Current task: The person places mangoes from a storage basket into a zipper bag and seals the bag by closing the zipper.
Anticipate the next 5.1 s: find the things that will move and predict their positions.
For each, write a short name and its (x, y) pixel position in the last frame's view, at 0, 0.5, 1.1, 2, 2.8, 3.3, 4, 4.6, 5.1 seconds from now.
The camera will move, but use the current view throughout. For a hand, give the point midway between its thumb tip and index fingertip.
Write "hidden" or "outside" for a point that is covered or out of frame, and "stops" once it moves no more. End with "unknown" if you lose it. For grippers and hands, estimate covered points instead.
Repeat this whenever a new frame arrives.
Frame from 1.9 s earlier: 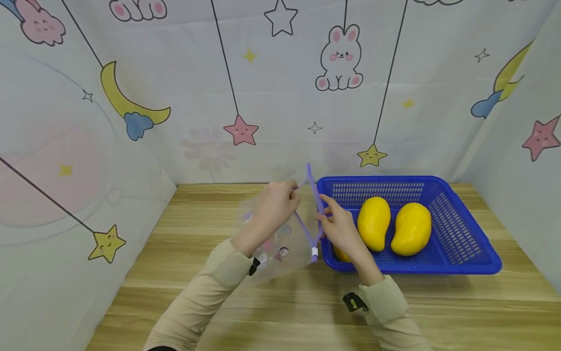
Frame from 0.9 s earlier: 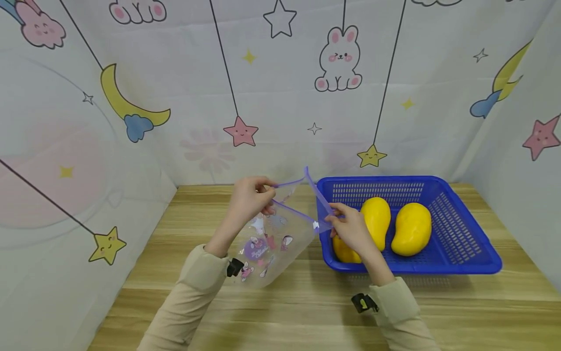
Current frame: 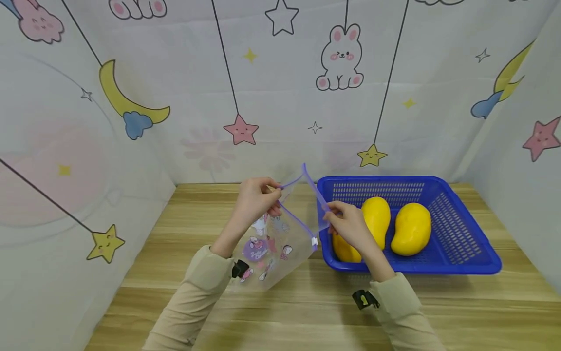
right hand: (319, 210) (320, 206) (324, 209) (330, 222) (329, 227) (331, 234) stops

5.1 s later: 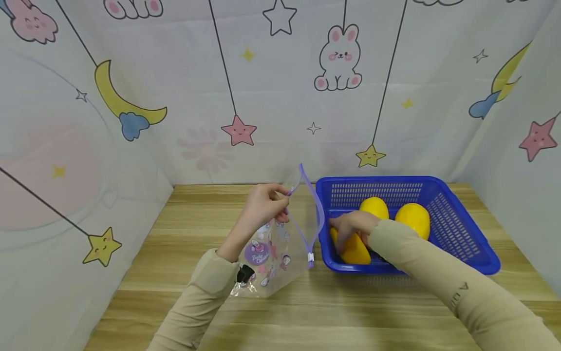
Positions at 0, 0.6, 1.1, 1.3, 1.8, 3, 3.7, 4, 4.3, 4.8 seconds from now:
orange-yellow mango: (351, 245) (352, 244) (348, 242) (347, 240) (349, 237) (341, 225) (319, 210) (309, 217) (306, 224) (304, 230)
right hand: (327, 234) (329, 238) (328, 236) (329, 233) (334, 231) (327, 216) (310, 202) (302, 207) (298, 213) (297, 215)

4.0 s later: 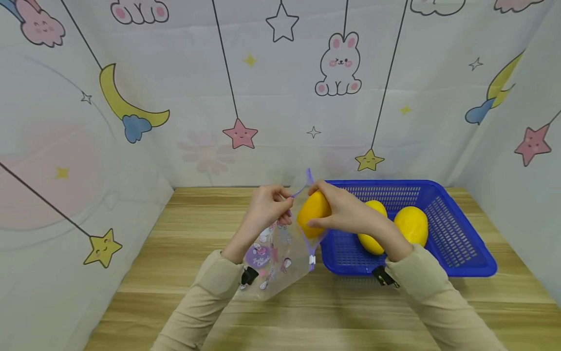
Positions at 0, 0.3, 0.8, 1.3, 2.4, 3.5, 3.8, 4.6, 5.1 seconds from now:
orange-yellow mango: (315, 214) (312, 221) (310, 225) (273, 246) stops
left hand: (290, 201) (290, 201) (291, 202) (293, 203) (283, 194) (278, 184) (279, 186) stops
right hand: (303, 208) (299, 214) (298, 216) (302, 214) (319, 206) (343, 193) (346, 196) (358, 203) (362, 216)

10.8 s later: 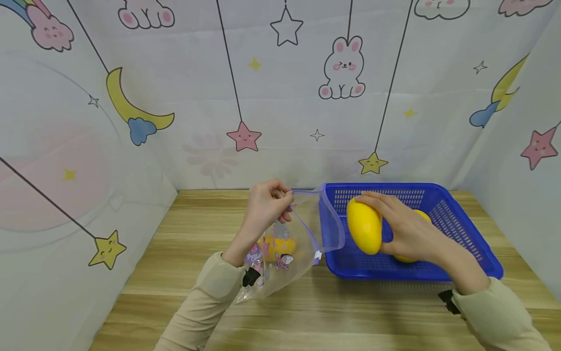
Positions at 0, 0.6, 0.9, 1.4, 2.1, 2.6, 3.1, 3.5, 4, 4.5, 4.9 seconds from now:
bright yellow mango: (365, 225) (356, 224) (349, 226) (341, 226) (328, 227) (324, 228) (319, 232) (314, 235) (310, 236) (306, 237) (304, 237)
right hand: (358, 223) (350, 221) (343, 223) (335, 223) (320, 227) (318, 228) (317, 226) stops

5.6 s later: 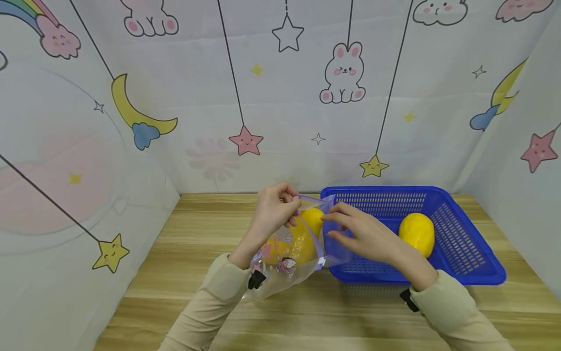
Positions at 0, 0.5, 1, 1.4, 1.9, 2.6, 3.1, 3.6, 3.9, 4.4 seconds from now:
right hand: (320, 228) (339, 229) (351, 232) (366, 231) (384, 224) (401, 233) (402, 240) (402, 244) stops

